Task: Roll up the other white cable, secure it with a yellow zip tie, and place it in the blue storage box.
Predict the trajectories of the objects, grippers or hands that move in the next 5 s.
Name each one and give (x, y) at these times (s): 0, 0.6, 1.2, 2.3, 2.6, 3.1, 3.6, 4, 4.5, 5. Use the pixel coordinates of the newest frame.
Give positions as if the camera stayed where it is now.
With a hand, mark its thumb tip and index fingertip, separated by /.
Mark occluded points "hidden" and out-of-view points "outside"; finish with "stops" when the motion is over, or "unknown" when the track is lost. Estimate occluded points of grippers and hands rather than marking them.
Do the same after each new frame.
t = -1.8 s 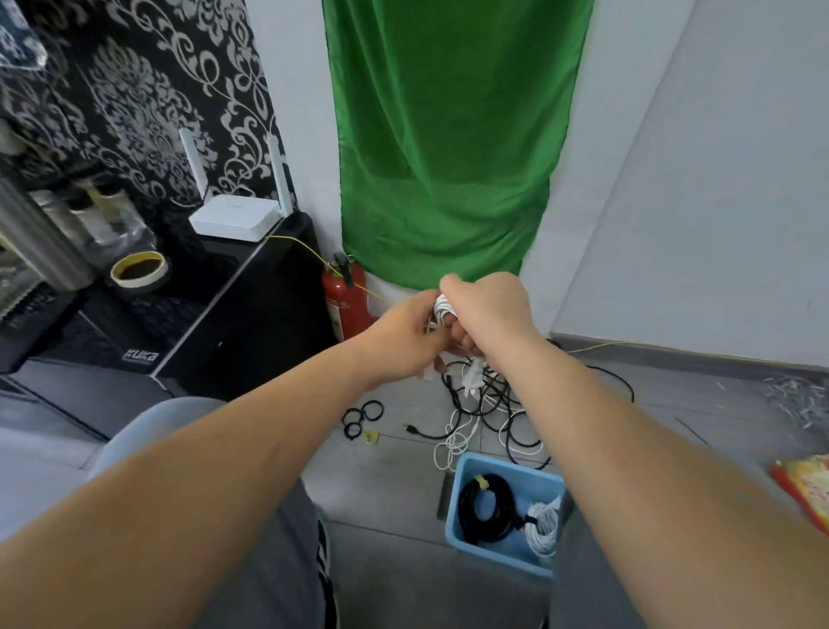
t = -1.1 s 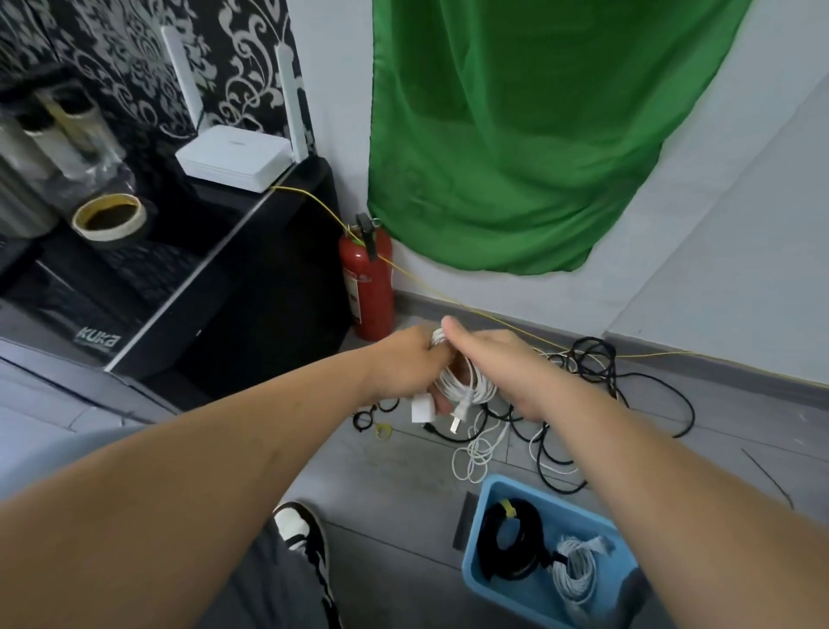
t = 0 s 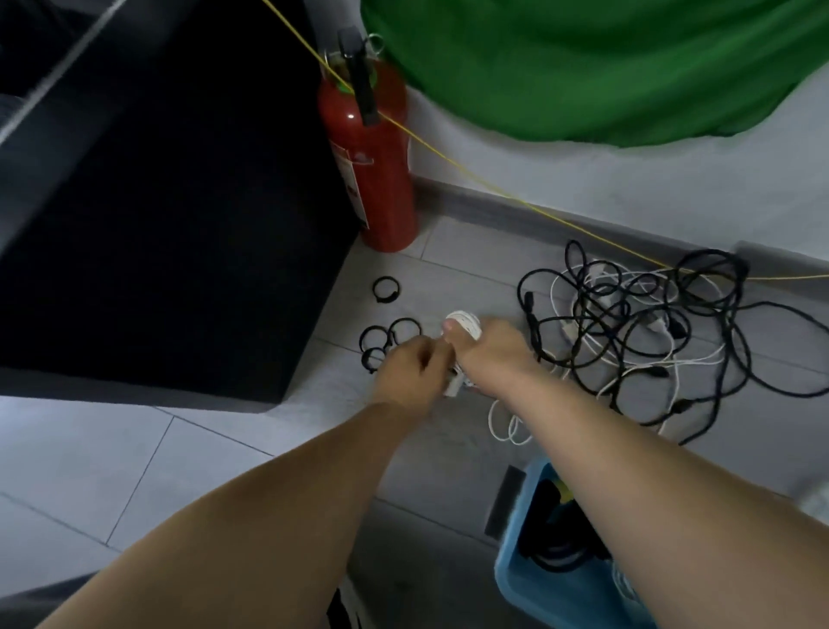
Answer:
coiled white extension cable: (461, 335) (469, 330) (546, 272) hidden outside outside outside (779, 253) (613, 418) (719, 291)
yellow cable tie: hidden hidden (439, 277) hidden hidden (579, 244) hidden hidden (715, 130) (786, 160)
left hand: (448, 339)/(442, 373) (403, 404)/(406, 394) (414, 243)/(438, 237) unknown
right hand: (451, 317)/(462, 341) (459, 317)/(475, 340) (519, 220)/(541, 265) unknown

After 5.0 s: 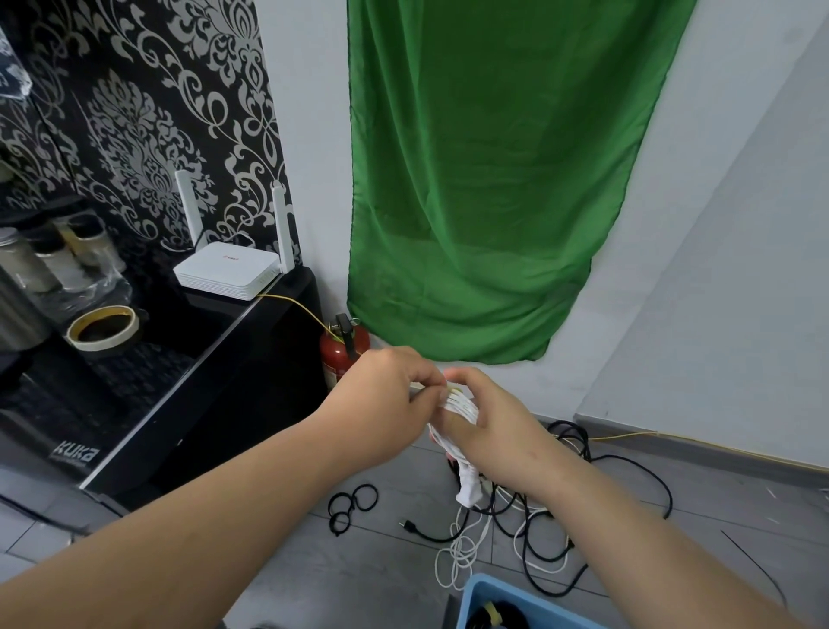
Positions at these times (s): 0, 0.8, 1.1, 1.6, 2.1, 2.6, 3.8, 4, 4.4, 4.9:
coiled white extension cable: (456, 421) (465, 438) (459, 439) (474, 429) (455, 442) (453, 438) (474, 428) (472, 428) (467, 449) (478, 451)
yellow cable tie: (452, 396) (452, 405) (442, 408) (448, 407) (435, 410) (433, 412) (436, 392) (434, 394) (434, 416) (453, 412)
left hand: (441, 390)/(448, 396) (446, 396)/(452, 383) (445, 392)/(446, 377) (444, 397)/(455, 375) (436, 394)/(432, 382) (432, 397)/(438, 378) (456, 397)/(458, 388) (453, 398)/(453, 392) (454, 431)/(432, 424) (470, 436)/(465, 425)
right hand: (427, 401)/(438, 376) (437, 394)/(430, 409) (435, 401)/(422, 404) (456, 405)/(422, 395) (440, 404)/(419, 406) (431, 395)/(409, 409) (446, 394)/(421, 408) (447, 384)/(424, 393) (441, 385)/(449, 405) (454, 385)/(455, 403)

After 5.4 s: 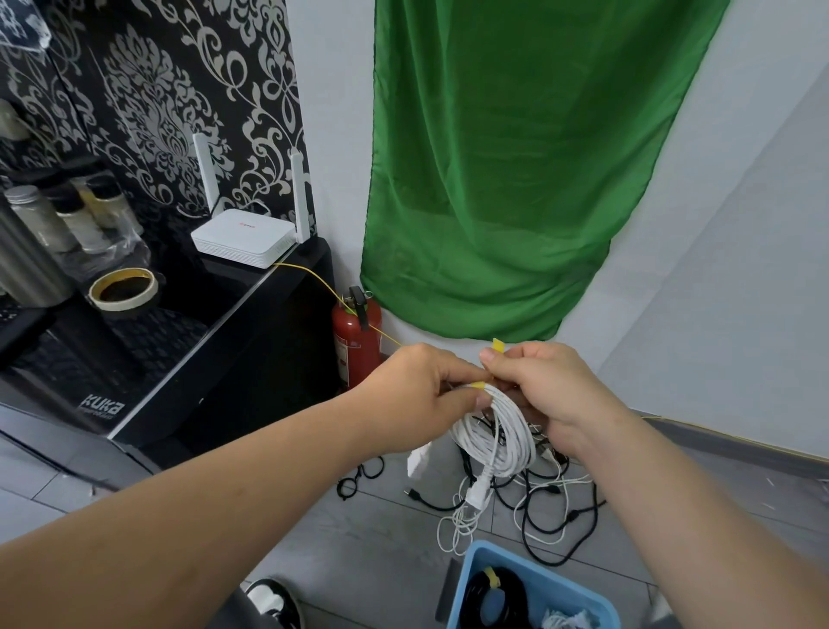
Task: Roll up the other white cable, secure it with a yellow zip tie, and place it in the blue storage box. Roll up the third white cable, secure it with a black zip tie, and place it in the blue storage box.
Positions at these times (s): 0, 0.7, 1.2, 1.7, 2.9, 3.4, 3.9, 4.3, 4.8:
coiled white extension cable: (494, 433) (493, 442) (501, 429) (517, 428) (530, 577) outside outside outside outside
yellow cable tie: (482, 381) (472, 368) (480, 374) (506, 389) (515, 543) (500, 581) (485, 616) outside outside
left hand: (485, 397)/(501, 387) (489, 405)/(476, 371) (491, 378)/(482, 375) (505, 383)/(508, 382) (517, 555)/(517, 536) (500, 623)/(495, 613) outside/(494, 626) (475, 538)/(487, 538) (465, 536)/(470, 526)
right hand: (476, 355)/(491, 371) (464, 376)/(479, 392) (481, 399)/(480, 379) (501, 399)/(503, 381) (547, 600)/(547, 598) outside (549, 617)/(534, 613) (543, 549)/(523, 541) (497, 533)/(494, 545)

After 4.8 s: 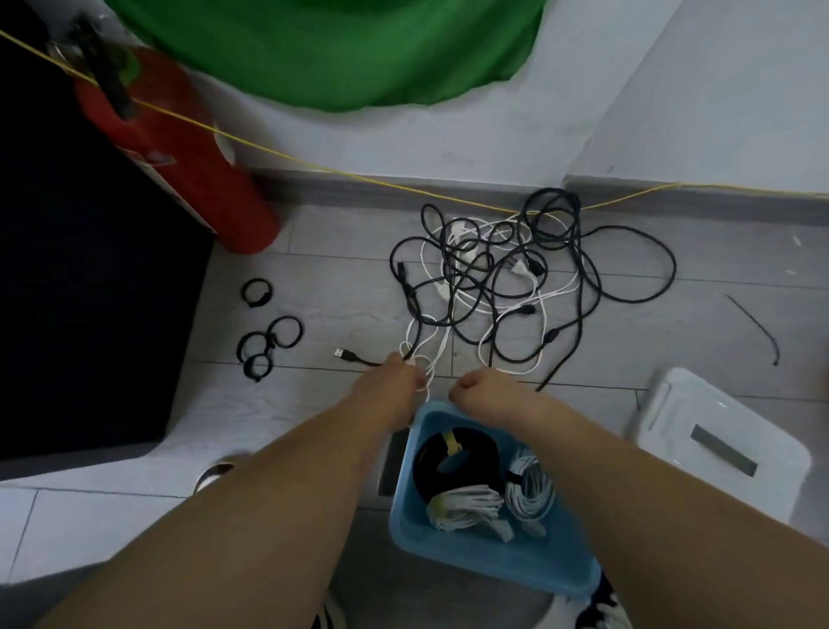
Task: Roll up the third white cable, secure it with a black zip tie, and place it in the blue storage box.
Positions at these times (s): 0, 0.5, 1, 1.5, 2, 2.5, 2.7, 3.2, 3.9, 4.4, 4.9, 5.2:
long loose white cable: (422, 357) (423, 354) (493, 236) hidden outside (605, 164) (528, 242) outside (556, 182) (679, 88) (704, 41) (701, 79)
left hand: (414, 399)/(422, 383) (411, 388)/(421, 370) (445, 198)/(459, 170) unknown
right hand: (453, 391)/(452, 403) (463, 393)/(462, 409) (473, 288)/(477, 270) outside (800, 207)/(780, 179) (732, 66)/outside (729, 71)/(671, 116) outside/(701, 118) (509, 133)/(495, 137) outside/(648, 27) outside/(689, 5) outside

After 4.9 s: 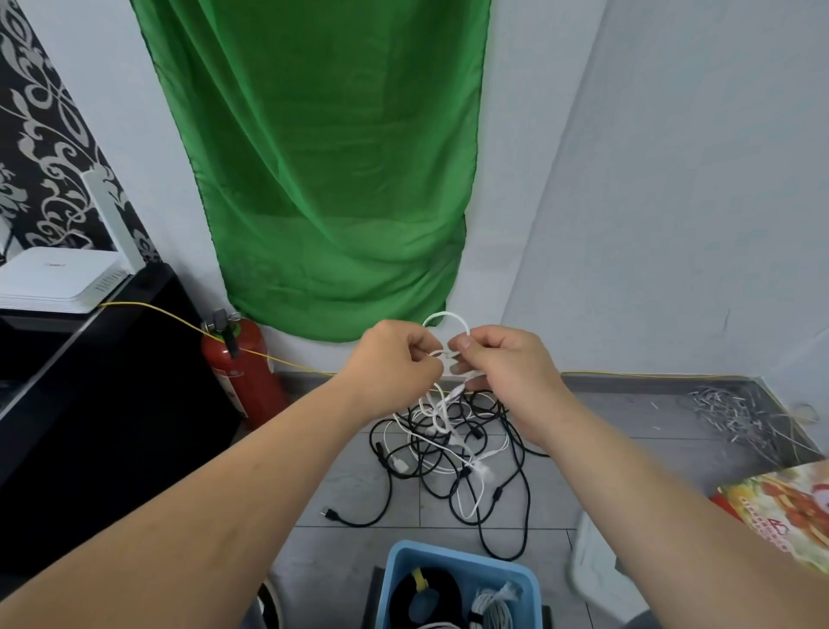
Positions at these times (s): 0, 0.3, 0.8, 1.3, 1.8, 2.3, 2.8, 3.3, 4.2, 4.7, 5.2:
long loose white cable: (447, 363) (465, 362) (460, 374) (464, 373) (474, 391) (457, 398) (474, 365) (462, 363) (502, 378) (510, 373) (470, 384)
left hand: (430, 366)/(444, 366) (375, 367)/(395, 368) (326, 372)/(339, 360) (483, 393)/(482, 387) (474, 411)/(461, 429) (485, 358)/(489, 368) (488, 364)/(459, 357) (447, 339)/(434, 369) (470, 448)/(449, 446) (488, 374)/(486, 396) (481, 313)/(494, 333)
right hand: (461, 342)/(450, 350) (525, 337)/(518, 331) (561, 332)/(542, 336) (541, 305)/(533, 301) (575, 346)/(581, 349) (478, 340)/(472, 357) (521, 337)/(515, 341) (489, 362)/(491, 381) (565, 316)/(559, 321) (569, 329)/(556, 333) (485, 340)/(461, 370)

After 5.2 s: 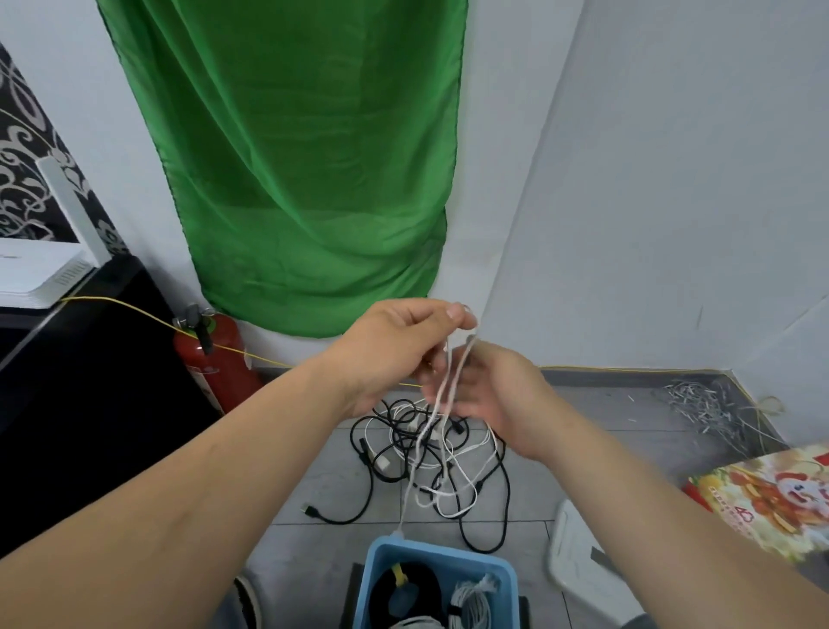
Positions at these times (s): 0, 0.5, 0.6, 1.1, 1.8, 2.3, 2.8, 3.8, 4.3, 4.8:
long loose white cable: (447, 383) (426, 358) (429, 359) (429, 339) (379, 319) (430, 406) (471, 392) (454, 383) (437, 374) (448, 379)
left hand: (457, 311)/(471, 331) (405, 278)/(419, 293) (383, 262)/(400, 274) (400, 346)/(410, 291) (315, 259)/(322, 281) (418, 367)/(424, 379) (452, 458)/(432, 474) (459, 459)/(456, 449) (413, 342)/(407, 345) (435, 420)/(426, 433)
right hand: (463, 337)/(439, 368) (410, 372)/(415, 396) (413, 384)/(423, 426) (445, 327)/(461, 375) (447, 382)/(462, 404) (431, 334)/(411, 329) (490, 319)/(479, 309) (467, 308)/(451, 305) (450, 358)/(440, 384) (457, 309)/(434, 314)

